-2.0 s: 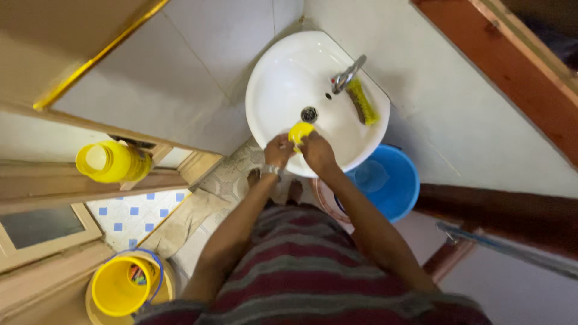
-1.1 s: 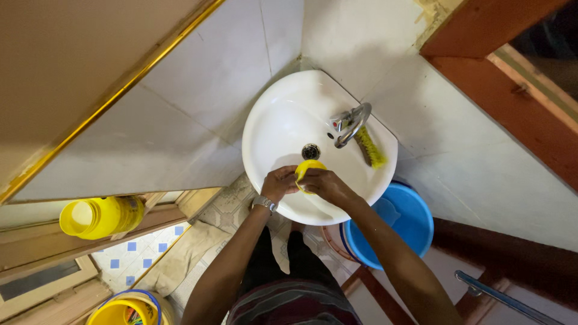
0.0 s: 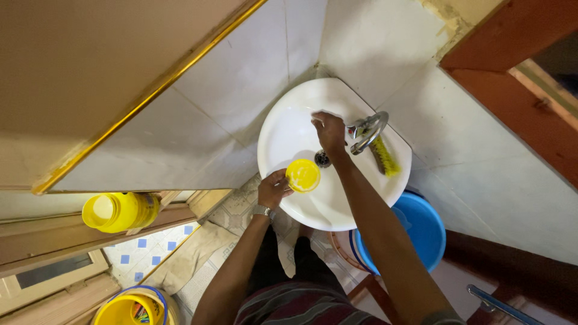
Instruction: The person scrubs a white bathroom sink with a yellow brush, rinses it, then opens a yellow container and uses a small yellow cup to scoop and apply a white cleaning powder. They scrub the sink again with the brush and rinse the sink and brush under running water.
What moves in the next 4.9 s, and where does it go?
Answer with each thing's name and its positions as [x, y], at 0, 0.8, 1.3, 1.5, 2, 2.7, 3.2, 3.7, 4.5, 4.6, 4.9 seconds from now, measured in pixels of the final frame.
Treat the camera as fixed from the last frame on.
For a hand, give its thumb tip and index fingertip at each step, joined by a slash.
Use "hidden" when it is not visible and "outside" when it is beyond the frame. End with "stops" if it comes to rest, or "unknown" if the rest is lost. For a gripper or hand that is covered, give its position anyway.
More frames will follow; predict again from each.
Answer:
round yellow lid: [303, 175] [303, 186] [316, 157] [312, 154] [311, 151] [264, 209] [179, 269] [114, 295] [118, 287] [117, 287] [115, 296]
left hand: [286, 180]/[288, 173] [288, 184]/[290, 177] [288, 190]/[289, 182] [288, 194]/[290, 186] [288, 198]/[291, 190] [234, 209]/[262, 195] [156, 275]/[181, 251] [88, 310]/[107, 284] [96, 299]/[116, 276] [96, 300]/[116, 276] [90, 312]/[109, 285]
right hand: [313, 120]/[314, 115] [323, 198]/[318, 184] [321, 166]/[324, 158] [316, 161]/[320, 153] [318, 165]/[321, 160] [280, 220]/[276, 210] [197, 277]/[186, 271] [119, 273]/[116, 260] [133, 213]/[133, 204] [135, 212]/[136, 205] [139, 211]/[139, 210]

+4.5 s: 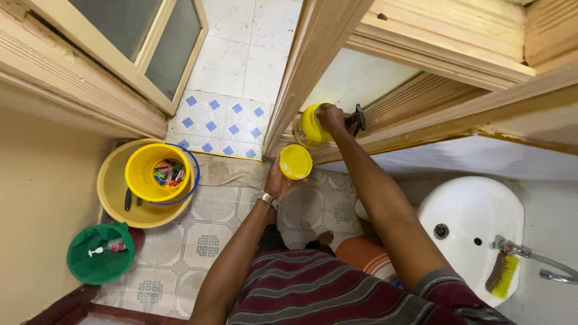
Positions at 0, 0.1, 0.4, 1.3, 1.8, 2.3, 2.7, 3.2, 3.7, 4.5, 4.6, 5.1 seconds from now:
round yellow lid: [295, 162] [293, 161] [288, 165] [283, 169] [284, 168] [314, 150] [356, 156] [463, 231] [506, 256] [543, 239] [542, 240] [524, 232]
left hand: [276, 152]/[298, 152] [275, 152]/[297, 151] [266, 156]/[287, 152] [262, 162]/[282, 155] [263, 159]/[285, 156] [296, 140]/[317, 138] [341, 143]/[360, 142] [458, 213]/[469, 221] [508, 238]/[510, 247] [548, 221]/[548, 231] [547, 221]/[548, 231] [526, 214]/[530, 223]
right hand: [317, 115]/[321, 108] [315, 114]/[319, 110] [311, 114]/[311, 113] [318, 117]/[319, 114] [316, 117]/[321, 113] [334, 113]/[336, 114] [361, 147]/[361, 144] [483, 236]/[480, 232] outside outside outside outside

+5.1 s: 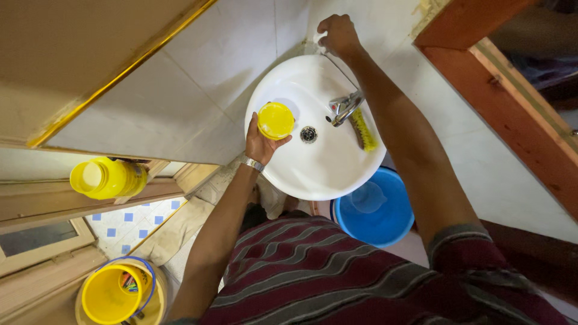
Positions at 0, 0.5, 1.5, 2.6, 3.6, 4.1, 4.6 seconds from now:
round yellow lid: [275, 121] [264, 146] [261, 199] [257, 204] [303, 195] [315, 177] [319, 167]
left hand: [252, 114]/[275, 107] [241, 140]/[265, 132] [239, 195]/[260, 183] [235, 196]/[261, 191] [288, 182]/[310, 184] [299, 164]/[320, 167] [302, 155]/[321, 157]
right hand: [323, 43]/[322, 32] [304, 54]/[303, 43] [256, 100]/[252, 93] [303, 167]/[301, 159] [384, 169]/[384, 161] [389, 146]/[386, 140] [368, 151]/[370, 140]

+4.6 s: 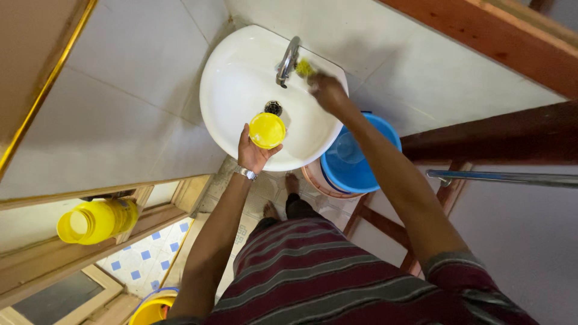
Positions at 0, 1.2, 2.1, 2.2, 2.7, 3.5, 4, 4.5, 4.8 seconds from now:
round yellow lid: [266, 130] [250, 139] [223, 164] [219, 170] [130, 240] outside outside stops
yellow scrub brush: [309, 74] [312, 95] [308, 129] [307, 126] [266, 121] [191, 139] [135, 205] [160, 235] [160, 244]
left hand: [243, 124]/[267, 119] [226, 136]/[246, 124] [197, 169]/[218, 145] [192, 176]/[216, 152] [99, 269]/[115, 232] outside [75, 271]/[65, 262] [103, 289]/[101, 282] [95, 302]/[99, 292]
right hand: [311, 97]/[309, 86] [308, 111]/[318, 106] [301, 149]/[310, 140] [296, 151]/[306, 138] [253, 160]/[257, 144] [152, 205]/[149, 181] [84, 278]/[71, 260] [88, 246]/[80, 239] [99, 237]/[90, 227]

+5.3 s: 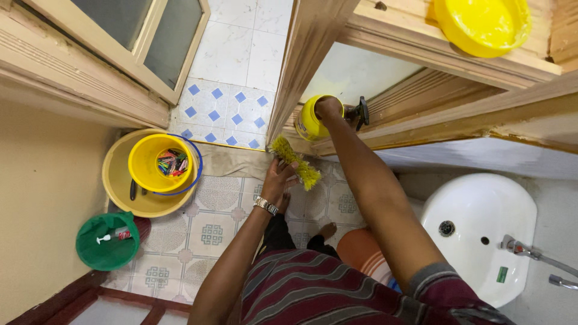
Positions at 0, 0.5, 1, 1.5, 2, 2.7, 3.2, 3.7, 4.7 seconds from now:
yellow scrub brush: [295, 163] [309, 153] [319, 149] [347, 160] [474, 256] [499, 290] [493, 285] [498, 293] [482, 294]
left hand: [295, 163]/[290, 153] [307, 155]/[302, 143] [319, 151]/[315, 142] [346, 158]/[350, 157] [478, 258]/[478, 255] [505, 293]/[501, 288] [499, 287]/[494, 283] [506, 297]/[501, 290] [489, 298]/[484, 293]
right hand: [314, 104]/[317, 103] [326, 104]/[331, 102] [343, 102]/[346, 102] [384, 121]/[385, 122] [539, 292]/[533, 287] outside outside outside [541, 304]/[544, 297]

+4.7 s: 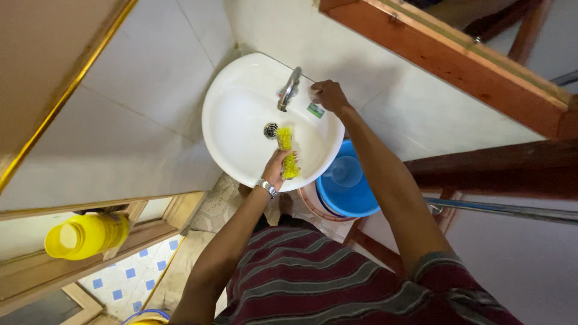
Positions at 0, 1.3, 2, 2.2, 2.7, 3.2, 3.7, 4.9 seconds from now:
yellow scrub brush: [287, 153] [246, 159] [240, 154] [243, 161] [247, 159] [236, 169] [189, 215] outside
left hand: [288, 151]/[290, 148] [245, 157]/[249, 154] [238, 153]/[244, 150] [240, 156]/[246, 153] [248, 156]/[251, 154] [237, 166]/[240, 163] [198, 220]/[189, 215] outside
right hand: [319, 93]/[314, 87] [244, 69]/[239, 64] [258, 127]/[257, 124] [268, 141]/[267, 133] [269, 152]/[269, 138] [259, 157]/[257, 141] [209, 180]/[205, 171] [103, 231]/[95, 232]

